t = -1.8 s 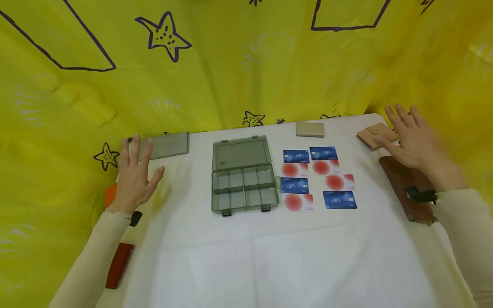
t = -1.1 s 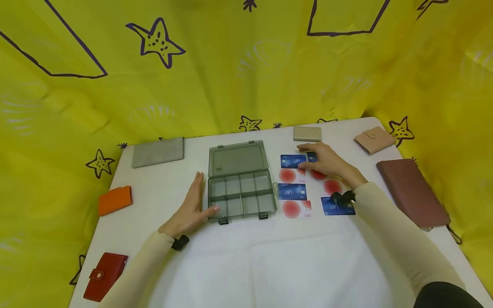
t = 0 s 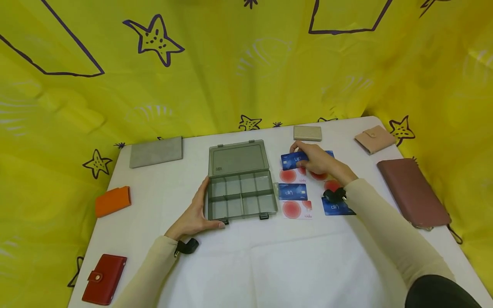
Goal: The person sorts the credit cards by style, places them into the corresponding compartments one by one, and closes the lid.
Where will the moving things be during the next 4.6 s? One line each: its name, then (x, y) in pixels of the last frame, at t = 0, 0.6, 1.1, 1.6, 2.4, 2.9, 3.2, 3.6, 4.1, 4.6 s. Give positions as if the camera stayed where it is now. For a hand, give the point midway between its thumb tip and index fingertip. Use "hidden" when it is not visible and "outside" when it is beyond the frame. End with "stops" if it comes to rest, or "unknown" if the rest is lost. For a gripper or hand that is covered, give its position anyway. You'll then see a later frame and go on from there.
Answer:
blue VIP card: (294, 160) (287, 153) (272, 165) (258, 176) (228, 206) stops
blue VIP card: (330, 154) (330, 154) (330, 154) (330, 154) (330, 154) (330, 154) (330, 154) (330, 154) (330, 154) (317, 158)
right hand: (298, 158) (294, 152) (279, 167) (265, 178) (235, 208) (233, 210) (247, 196) (308, 154) (337, 153) (333, 155)

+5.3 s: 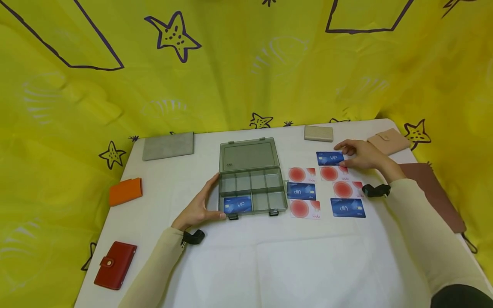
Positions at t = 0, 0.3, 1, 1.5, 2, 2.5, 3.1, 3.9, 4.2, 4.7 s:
blue VIP card: (330, 158) (331, 158) (322, 148) (270, 179) (241, 201) stops
blue VIP card: (301, 191) (301, 191) (301, 191) (301, 191) (301, 191) (301, 191) (301, 191) (302, 192) (303, 189) (309, 166)
right hand: (342, 157) (343, 158) (336, 146) (283, 180) (252, 200) (255, 199) (311, 190) (310, 191) (313, 187) (322, 164)

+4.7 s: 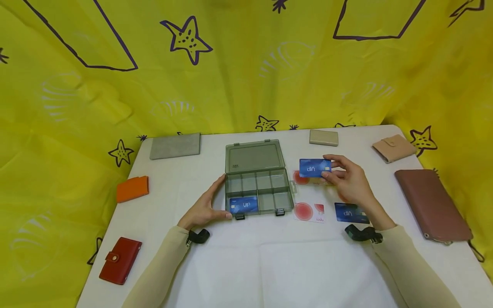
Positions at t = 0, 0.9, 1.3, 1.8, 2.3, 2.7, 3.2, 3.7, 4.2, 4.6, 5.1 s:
blue VIP card: (315, 168) (246, 201) (243, 204) (243, 204) (243, 204) (243, 204) (243, 204) (243, 204) (243, 204) hidden hidden
blue VIP card: (350, 213) (350, 213) (350, 213) (350, 213) (353, 213) (355, 216) (345, 195) (296, 183) (256, 198) (247, 202) (244, 204)
right hand: (327, 167) (257, 201) (266, 197) (349, 201) (360, 213) (360, 218) (352, 193) (306, 188) (265, 202) (262, 200) (314, 171)

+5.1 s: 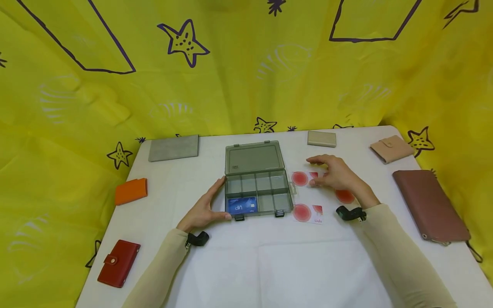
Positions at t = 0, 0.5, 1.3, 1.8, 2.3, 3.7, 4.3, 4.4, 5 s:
white card with red circle: (305, 179) (305, 181) (301, 167) (278, 195) (274, 203) (274, 203) (274, 203) (274, 203) hidden
white card with red circle: (307, 213) (307, 213) (307, 213) (307, 213) (307, 213) (315, 194) (291, 184) (286, 187) (273, 203)
right hand: (312, 172) (313, 182) (313, 169) (289, 197) (292, 197) (324, 193) (302, 188) (296, 192) (289, 193)

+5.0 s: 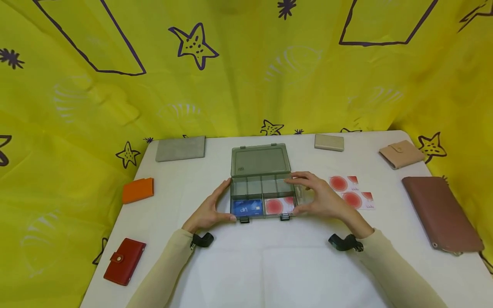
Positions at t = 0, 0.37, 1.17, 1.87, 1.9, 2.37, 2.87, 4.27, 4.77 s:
white card with red circle: (344, 183) (344, 183) (343, 184) (345, 179) (344, 179) (320, 177) (291, 197) (281, 204) (281, 204)
right hand: (295, 196) (343, 176) (357, 186) (359, 174) (358, 174) (335, 177) (305, 199) (362, 204) (368, 201)

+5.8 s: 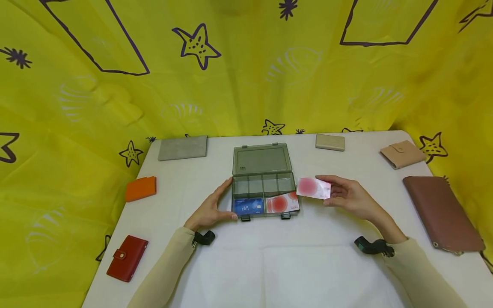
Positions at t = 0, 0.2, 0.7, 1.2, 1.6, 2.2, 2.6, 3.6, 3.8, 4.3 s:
translucent green compartment box with lid: (263, 180) (263, 180) (263, 180) (263, 179) (263, 179) (264, 179) (264, 183) (265, 194) stops
white card with red circle: (313, 188) (300, 194) (286, 202) (279, 205) stops
right hand: (324, 192) (311, 197) (295, 203) (295, 191) (298, 174) (298, 167) (295, 172) (291, 204) (289, 204) (282, 203)

